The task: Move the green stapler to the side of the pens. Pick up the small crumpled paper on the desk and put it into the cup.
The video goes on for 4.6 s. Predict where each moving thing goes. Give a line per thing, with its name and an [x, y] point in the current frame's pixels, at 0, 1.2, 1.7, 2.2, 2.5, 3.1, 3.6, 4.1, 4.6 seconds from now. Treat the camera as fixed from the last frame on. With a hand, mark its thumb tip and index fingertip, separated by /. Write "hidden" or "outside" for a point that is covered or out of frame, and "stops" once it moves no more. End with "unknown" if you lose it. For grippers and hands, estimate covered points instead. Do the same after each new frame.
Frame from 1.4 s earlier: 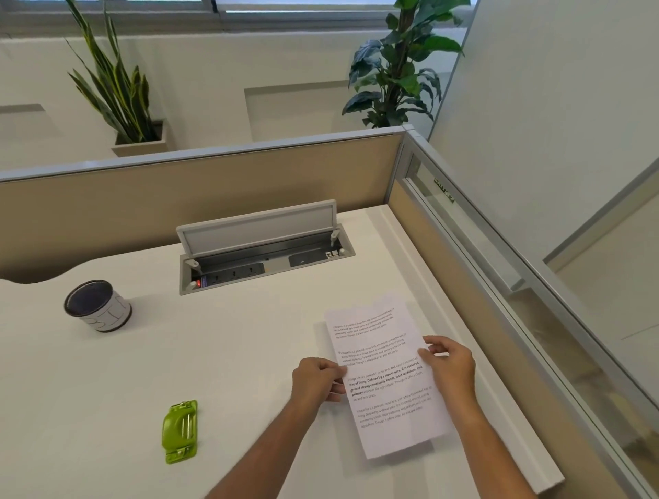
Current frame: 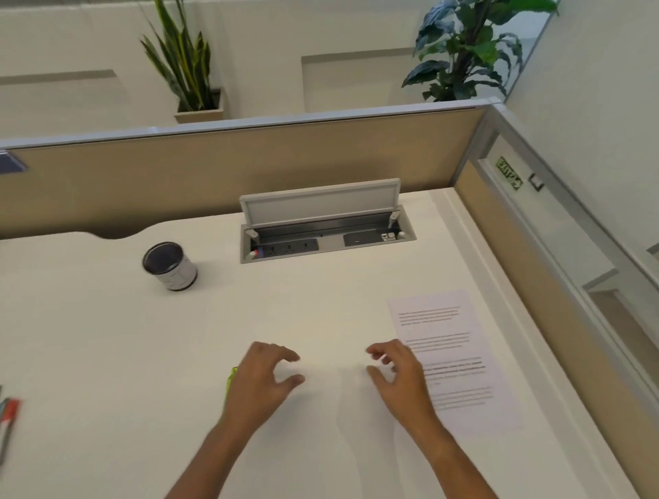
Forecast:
green stapler-like hole punch: [231, 381] [224, 391] [111, 417] [53, 426] [45, 429] stops
left hand: [303, 378]/[297, 361] [211, 412]/[213, 368] [88, 442]/[94, 393] [26, 451]/[33, 404] [17, 452]/[24, 406] [10, 466]/[11, 400] [152, 437]/[157, 392] [216, 389]/[207, 355] [216, 381]/[210, 349]
right hand: [370, 372]/[367, 354] [199, 423]/[220, 371] [63, 462]/[104, 399] [0, 470]/[43, 409] outside/[35, 412] [67, 464]/[105, 389] [223, 438]/[254, 383] [225, 393]/[251, 357] [237, 384]/[253, 369]

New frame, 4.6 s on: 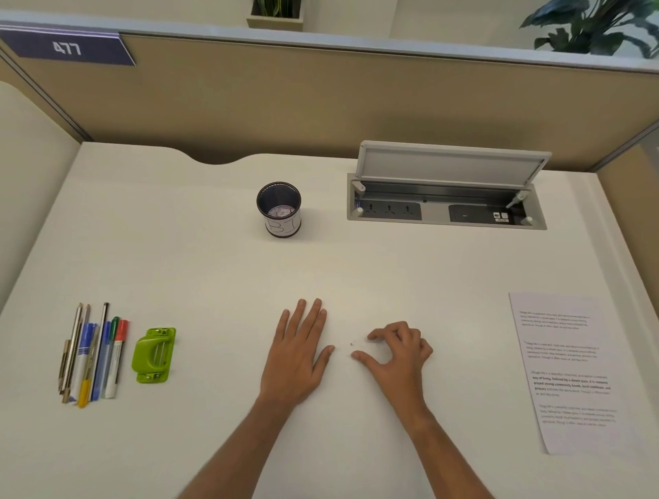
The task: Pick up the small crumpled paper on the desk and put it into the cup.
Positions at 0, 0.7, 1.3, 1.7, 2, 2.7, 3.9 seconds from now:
tiny crumpled paper scrap: [351, 344] [351, 344] [349, 335] [345, 335] [343, 337] hidden [276, 200]
left hand: [327, 343]/[321, 309] [326, 342]/[320, 308] [325, 342]/[321, 309] [325, 342]/[320, 309] [326, 341]/[320, 309] [313, 337]/[318, 314] [265, 255]/[265, 235]
right hand: [352, 352]/[368, 340] [352, 353]/[359, 346] [350, 347]/[353, 336] [345, 340]/[348, 334] [349, 337]/[348, 339] [367, 333]/[362, 336] [280, 201]/[283, 199]

